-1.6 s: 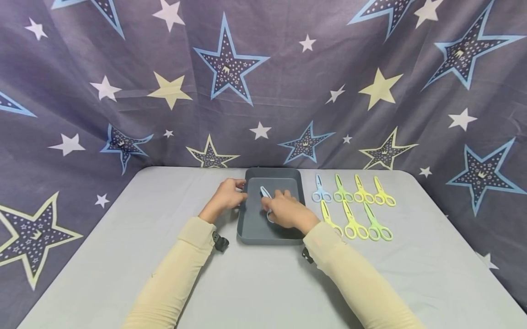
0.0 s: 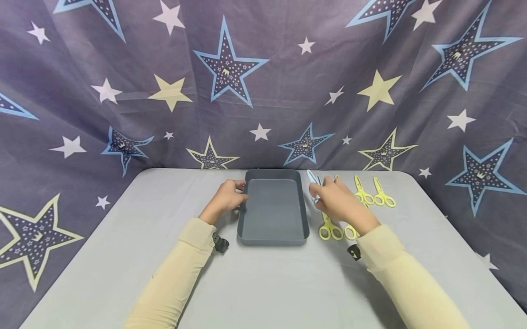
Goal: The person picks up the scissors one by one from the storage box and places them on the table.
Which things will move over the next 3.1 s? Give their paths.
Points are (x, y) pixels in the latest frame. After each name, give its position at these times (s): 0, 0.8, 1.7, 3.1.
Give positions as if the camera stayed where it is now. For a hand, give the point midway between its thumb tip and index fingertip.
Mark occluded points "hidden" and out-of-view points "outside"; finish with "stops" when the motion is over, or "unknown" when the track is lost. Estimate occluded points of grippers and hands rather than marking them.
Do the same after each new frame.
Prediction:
light blue scissors: (315, 185) (359, 190) (389, 213) (394, 223)
right hand: (309, 199) (350, 204) (380, 224) (384, 230)

